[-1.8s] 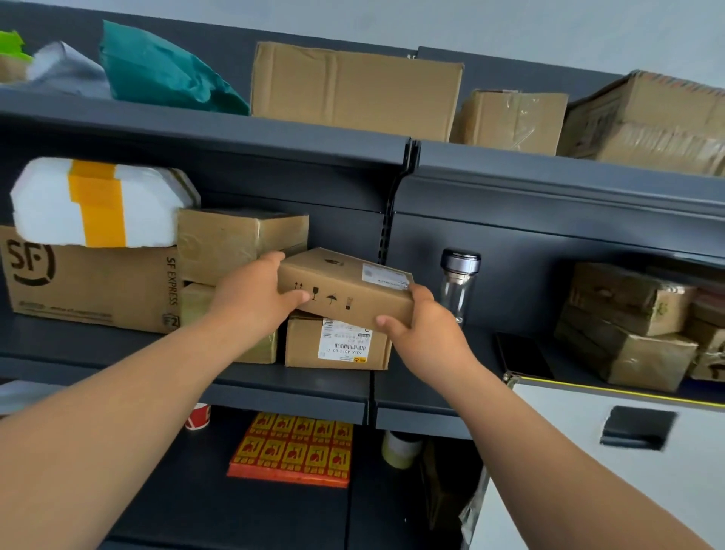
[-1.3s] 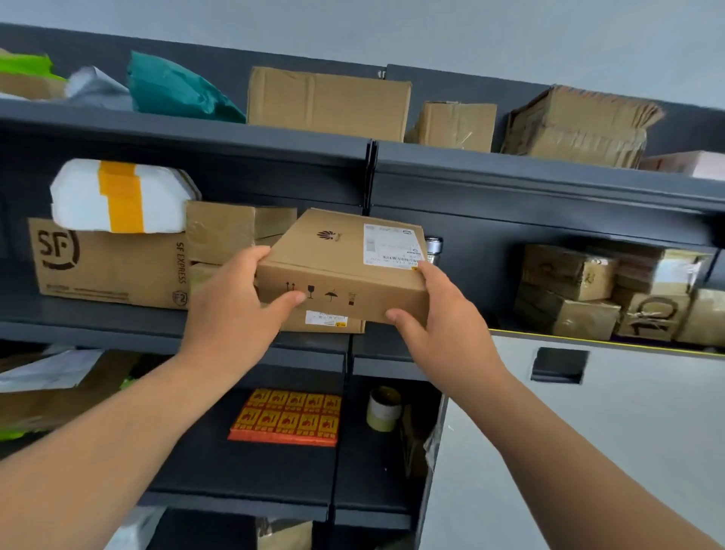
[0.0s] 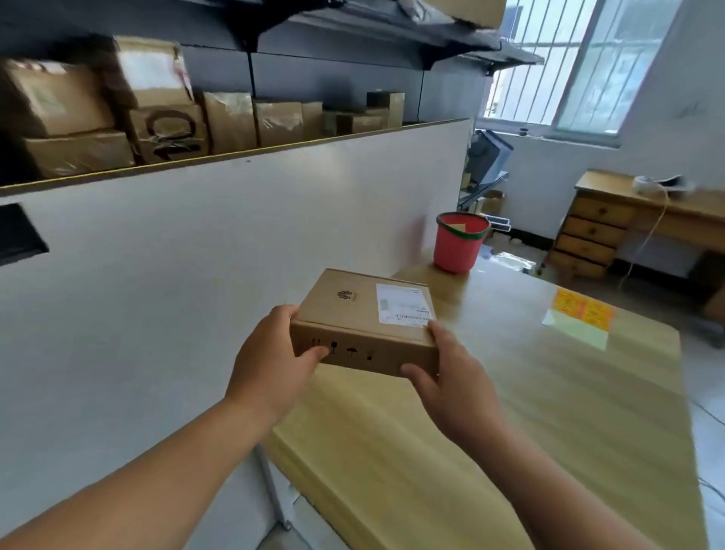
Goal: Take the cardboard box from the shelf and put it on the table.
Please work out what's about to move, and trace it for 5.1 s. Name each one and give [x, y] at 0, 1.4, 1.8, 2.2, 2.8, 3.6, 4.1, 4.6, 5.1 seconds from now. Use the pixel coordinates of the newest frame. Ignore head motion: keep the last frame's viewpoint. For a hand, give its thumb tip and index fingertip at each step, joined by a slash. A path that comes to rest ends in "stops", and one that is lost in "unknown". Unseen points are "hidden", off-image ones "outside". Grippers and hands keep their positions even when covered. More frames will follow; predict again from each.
flat cardboard box with Huawei logo: [367, 320] [426, 288] stops
left hand: [324, 343]/[305, 307] [388, 291]/[373, 270] [323, 290]/[304, 255] [51, 380]/outside unknown
right hand: [404, 363]/[432, 316] [426, 297]/[443, 281] [359, 289]/[370, 263] [176, 338]/[199, 275] unknown

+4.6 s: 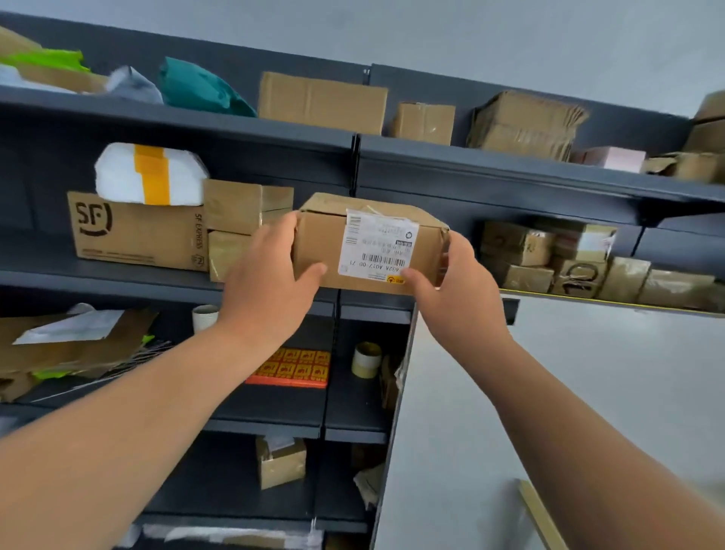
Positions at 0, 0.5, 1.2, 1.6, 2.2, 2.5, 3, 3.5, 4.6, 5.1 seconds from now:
small cardboard box with scribble and folded label: [370, 244] [598, 349] outside outside outside stops
left hand: [326, 259]/[307, 215] [560, 357]/[552, 309] [718, 486]/[701, 477] [695, 502]/[682, 494] [686, 497]/[669, 461] [627, 452]/[612, 412] [471, 403]/[452, 347] [259, 359]/[231, 292] [230, 207]/[197, 184] [250, 201]/[219, 169]
right hand: [403, 266]/[433, 235] [659, 392]/outside outside outside outside [663, 473]/[679, 451] [510, 415]/[520, 377] [322, 356]/[342, 310] [246, 200]/[269, 176] [276, 206]/[285, 178]

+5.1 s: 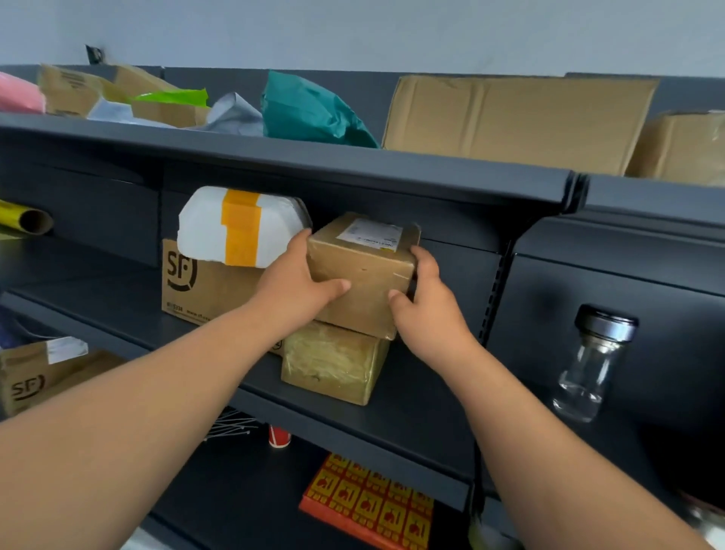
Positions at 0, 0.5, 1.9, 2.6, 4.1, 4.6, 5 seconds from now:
brown cardboard box with handwritten numbers: [362, 272] [374, 380] hidden hidden hidden hidden hidden
cardboard box wrapped in yellowish tape: [334, 361] [334, 361] [334, 361] [334, 361] [334, 361] [334, 361] [335, 345]
left hand: [351, 278]/[317, 225] [334, 436]/[289, 359] unknown
right hand: [391, 288]/[412, 243] [412, 472]/[476, 382] unknown

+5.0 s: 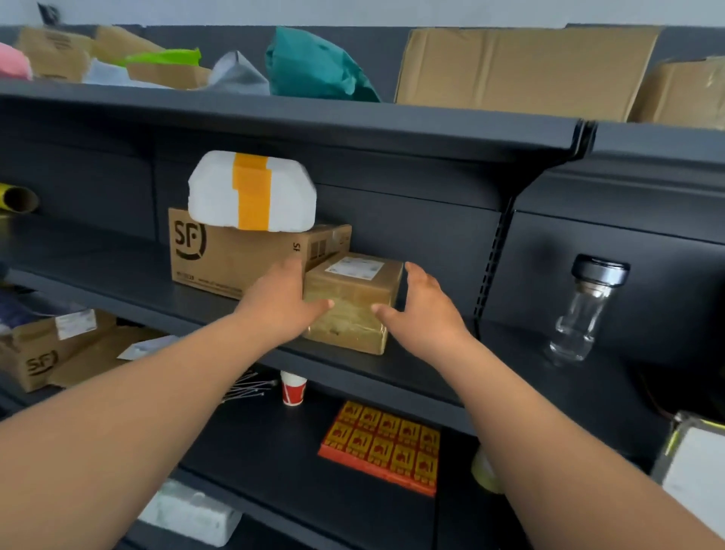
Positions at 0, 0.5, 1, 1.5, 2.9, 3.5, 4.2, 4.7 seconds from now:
cardboard box wrapped in yellowish tape: [352, 301] [359, 305] [385, 357] outside outside outside stops
left hand: [337, 300]/[311, 260] [349, 299]/[317, 265] [366, 398]/[321, 335] unknown
right hand: [372, 303]/[408, 256] [369, 313]/[399, 272] [398, 417]/[448, 343] unknown

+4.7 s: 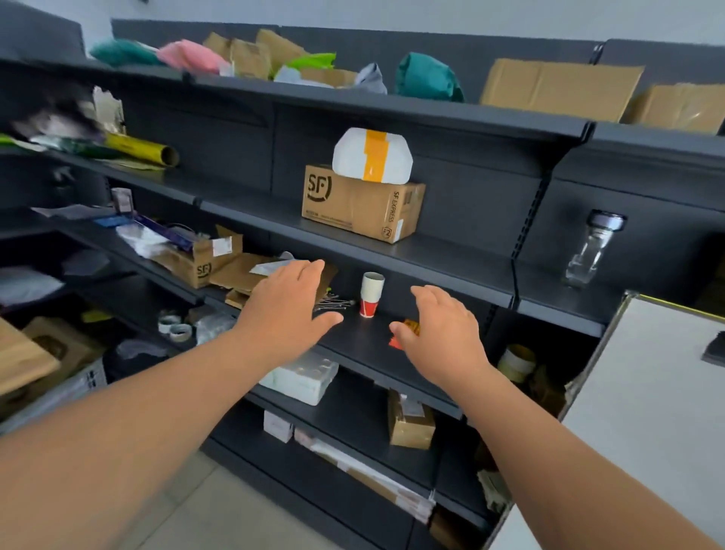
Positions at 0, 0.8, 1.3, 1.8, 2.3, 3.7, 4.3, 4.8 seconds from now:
white foam package with orange tape: [373, 155] [375, 154] [378, 152] [390, 172] [434, 269] outside outside outside
left hand: [344, 310]/[321, 251] [362, 164]/[334, 130] [368, 163]/[345, 133] [379, 196]/[351, 158] [412, 312]/[374, 246] outside outside outside
right hand: [391, 318]/[412, 284] [394, 170]/[418, 148] [389, 169]/[410, 149] [404, 199]/[430, 168] [455, 314]/[503, 276] outside outside outside

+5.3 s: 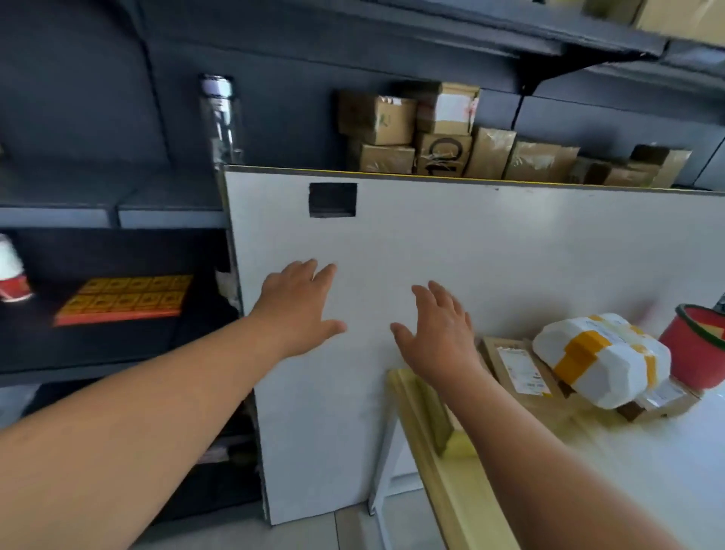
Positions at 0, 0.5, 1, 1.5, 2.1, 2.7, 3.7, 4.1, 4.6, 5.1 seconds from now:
large SF Express cardboard box: outside outside outside outside outside outside outside outside [236, 492] [399, 382]
left hand: [350, 317]/[333, 252] outside outside outside outside outside outside outside [142, 428]/[142, 355] [333, 339]/[311, 304]
right hand: [394, 318]/[417, 281] outside outside outside outside outside outside outside outside [460, 464]/[537, 416]

